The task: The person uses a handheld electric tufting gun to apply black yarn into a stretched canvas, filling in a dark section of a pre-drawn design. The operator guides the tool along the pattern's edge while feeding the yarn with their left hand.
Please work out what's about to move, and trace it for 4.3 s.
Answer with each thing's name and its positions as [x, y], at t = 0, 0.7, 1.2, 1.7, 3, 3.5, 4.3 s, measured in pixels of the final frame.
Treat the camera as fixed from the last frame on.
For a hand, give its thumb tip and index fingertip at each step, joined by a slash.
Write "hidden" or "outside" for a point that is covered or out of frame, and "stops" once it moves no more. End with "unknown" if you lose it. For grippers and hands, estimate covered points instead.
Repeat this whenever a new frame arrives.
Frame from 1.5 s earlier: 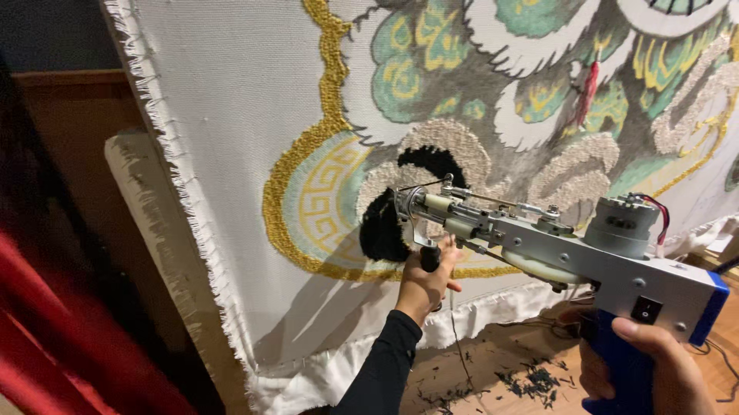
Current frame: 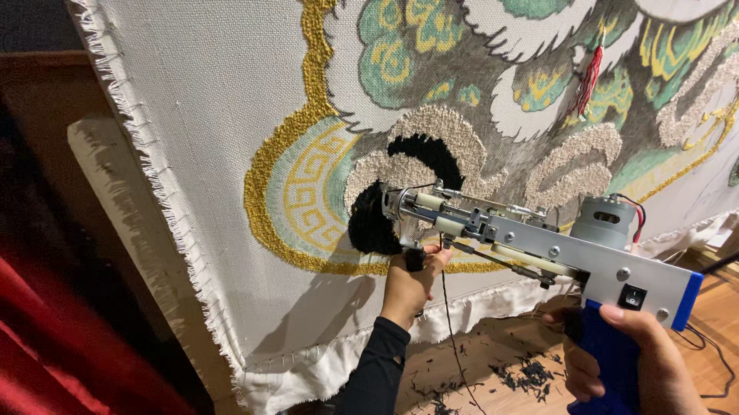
silver and blue tufting gun: [560, 254] [570, 257] [563, 257] [560, 255] [523, 257] [513, 261] [506, 255]
left hand: [446, 252]/[442, 251] [453, 252]/[451, 252] [451, 255]/[447, 259] [447, 252]/[443, 254] [423, 251]/[423, 251] [401, 241]/[393, 257] [398, 236]/[389, 242]
right hand: [609, 311]/[554, 323] [624, 317]/[568, 323] [618, 315]/[572, 324] [614, 314]/[565, 324] [541, 318]/[525, 315] [527, 316]/[494, 325] [520, 304]/[489, 324]

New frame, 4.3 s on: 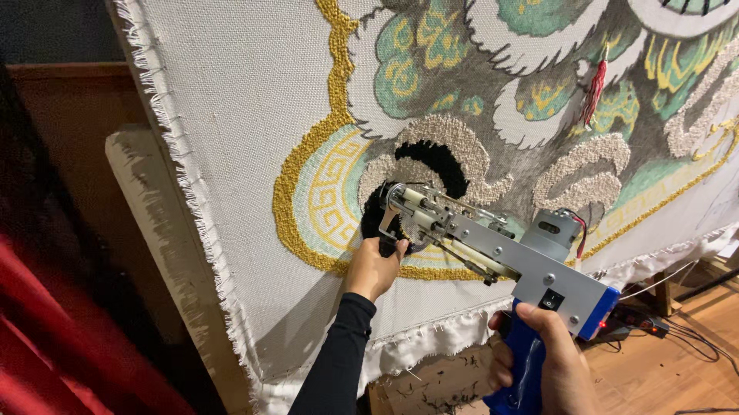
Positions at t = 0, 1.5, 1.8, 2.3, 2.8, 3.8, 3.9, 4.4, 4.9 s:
silver and blue tufting gun: [513, 261] [577, 266] [583, 267] [588, 273] [564, 267] [515, 254] [523, 258] [526, 259] [529, 259]
black yarn strand: hidden [459, 317] [473, 319] [464, 323] [450, 322] [439, 317] [435, 316] [449, 319] hidden
left hand: [406, 241]/[397, 247] [457, 254]/[461, 249] [470, 254]/[467, 251] [467, 262]/[467, 261] [458, 259]/[456, 263] [432, 241]/[435, 247] [431, 243]/[434, 248] [426, 246]/[427, 247] [426, 240]/[425, 239]
right hand: [527, 309]/[495, 328] [623, 332]/[573, 332] [631, 335]/[575, 331] [637, 342]/[572, 335] [615, 328]/[562, 332] [521, 309]/[514, 305] [534, 316]/[518, 306] [545, 313]/[518, 330] [539, 307]/[512, 325]

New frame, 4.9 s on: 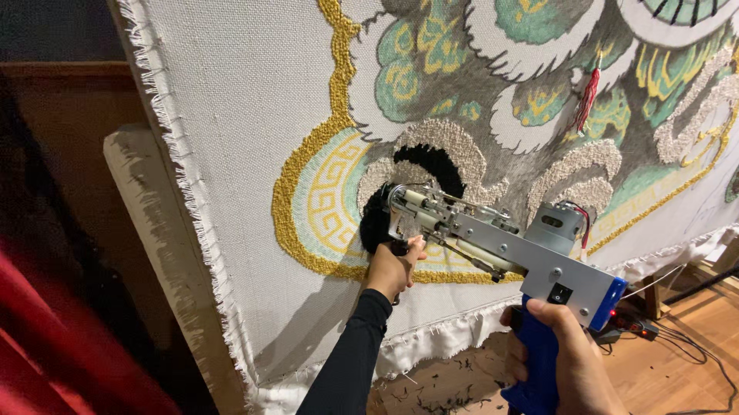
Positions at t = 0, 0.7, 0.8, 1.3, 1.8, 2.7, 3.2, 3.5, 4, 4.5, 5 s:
silver and blue tufting gun: [522, 258] [522, 259] [531, 258] [579, 264] [586, 265] [552, 254] [581, 267] [589, 273] [570, 274] [553, 265] [543, 260]
left hand: [421, 240]/[420, 240] [423, 241]/[421, 232] [428, 244]/[426, 230] [470, 253]/[470, 250] [472, 255]/[467, 251] [461, 256]/[445, 247] [458, 282]/[439, 272] [390, 212]/[382, 208] [382, 192]/[372, 198] stops
right hand: [533, 304]/[507, 323] [537, 304]/[523, 312] [549, 311]/[510, 311] [628, 327]/[572, 326] [636, 327]/[573, 326] [593, 311]/[548, 315] [633, 329]/[581, 330] [641, 337]/[592, 331] [617, 337]/[561, 333] [600, 322]/[552, 322] [584, 317]/[544, 315]

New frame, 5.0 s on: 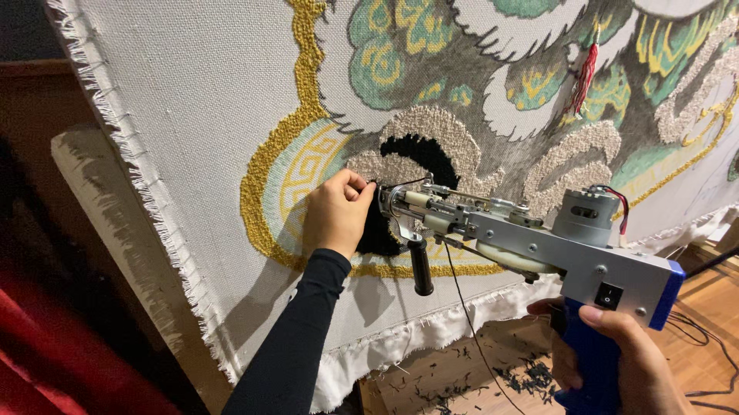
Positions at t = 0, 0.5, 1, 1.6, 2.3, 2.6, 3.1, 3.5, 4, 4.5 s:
silver and blue tufting gun: [543, 251] [528, 256] [544, 236] [527, 243] [525, 249] [524, 249] [525, 250] [552, 246] [584, 258] [604, 258]
black yarn strand: [468, 317] [485, 312] [471, 305] [469, 307] hidden hidden hidden [457, 277] [446, 324] [475, 313]
left hand: [369, 185]/[362, 194] [428, 245]/[420, 245] [446, 237]/[438, 233] [435, 233]/[433, 231] [424, 235]/[423, 239] [422, 233]/[422, 229] [423, 231]/[422, 228] [448, 243]/[442, 229] [473, 250]/[460, 240] [478, 243]/[470, 229]
right hand: [587, 311]/[544, 309] [546, 327]/[536, 295] [579, 292]/[546, 291] [535, 297]/[527, 304] [533, 295]/[516, 307] [532, 292]/[517, 308] [536, 301]/[517, 316] [590, 305]/[548, 308] [632, 317]/[574, 316] [654, 323]/[587, 318]

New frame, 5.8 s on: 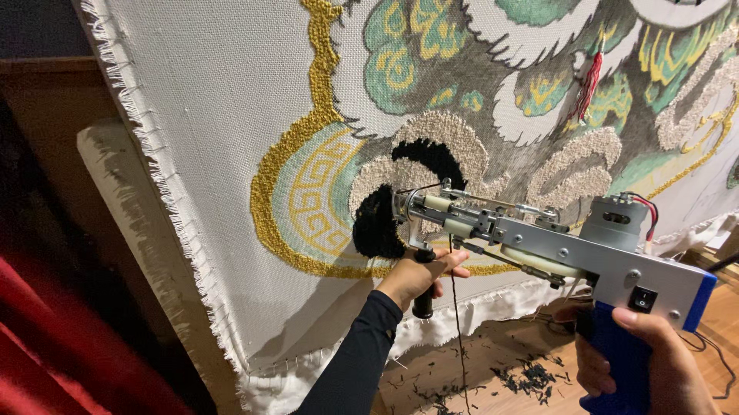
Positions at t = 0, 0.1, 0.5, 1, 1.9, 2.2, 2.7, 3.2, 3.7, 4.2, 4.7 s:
silver and blue tufting gun: [570, 255] [568, 255] [581, 262] [590, 269] [561, 256] [567, 259] [593, 271] [578, 276] [565, 266] [562, 259] [547, 246]
black yarn strand: [458, 320] [455, 320] [451, 320] [466, 319] [442, 320] [449, 320] [457, 318] [446, 325] [439, 324] [442, 322] [440, 318]
left hand: [464, 255]/[463, 260] [462, 256]/[462, 261] [467, 269]/[457, 263] [382, 185]/[375, 188] [376, 191]/[371, 184] [377, 194]/[374, 188] [432, 256]/[419, 233] [453, 257]/[457, 265] [454, 262]/[446, 271] [457, 256]/[450, 268] [450, 247]/[440, 264]
right hand: [619, 311]/[572, 318] [618, 309]/[569, 318] [634, 322]/[575, 324] [640, 331]/[578, 326] [612, 319]/[561, 318] [619, 321]/[563, 322] [646, 331]/[587, 329] [633, 337]/[568, 333] [617, 326]/[560, 330] [613, 318]/[558, 324] [589, 304]/[543, 312]

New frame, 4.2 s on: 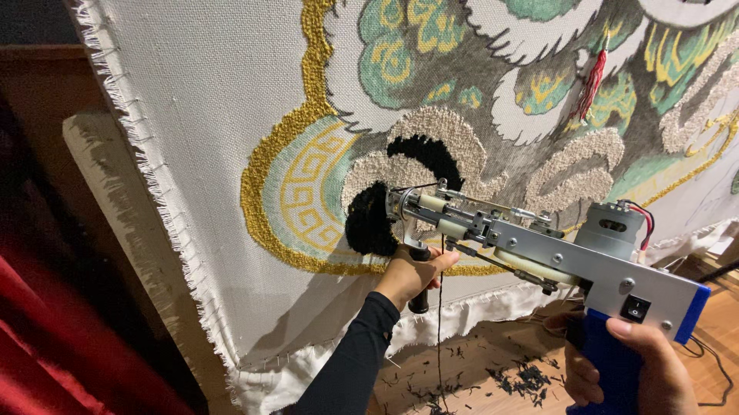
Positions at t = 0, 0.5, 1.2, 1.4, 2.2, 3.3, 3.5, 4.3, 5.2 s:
silver and blue tufting gun: [563, 261] [548, 247] [506, 263] [513, 260] [518, 252] [551, 247] [571, 253] [605, 254] [573, 256]
black yarn strand: [440, 320] [438, 316] [428, 310] [435, 310] hidden [475, 310] [459, 312] [498, 304] [459, 321]
left hand: [457, 255]/[449, 266] [451, 245]/[439, 262] [406, 243]/[398, 245] [405, 242]/[397, 252] [404, 237]/[395, 252] [445, 240]/[437, 225] [466, 243]/[469, 247] [480, 242]/[469, 223] [459, 254]/[466, 257]
right hand: [614, 321]/[558, 326] [590, 306]/[543, 313] [514, 324]/[504, 312] [522, 310]/[498, 314] [527, 297]/[500, 310] [587, 310]/[540, 305] [615, 321]/[567, 314] [656, 325]/[592, 316] [622, 318]/[583, 328]

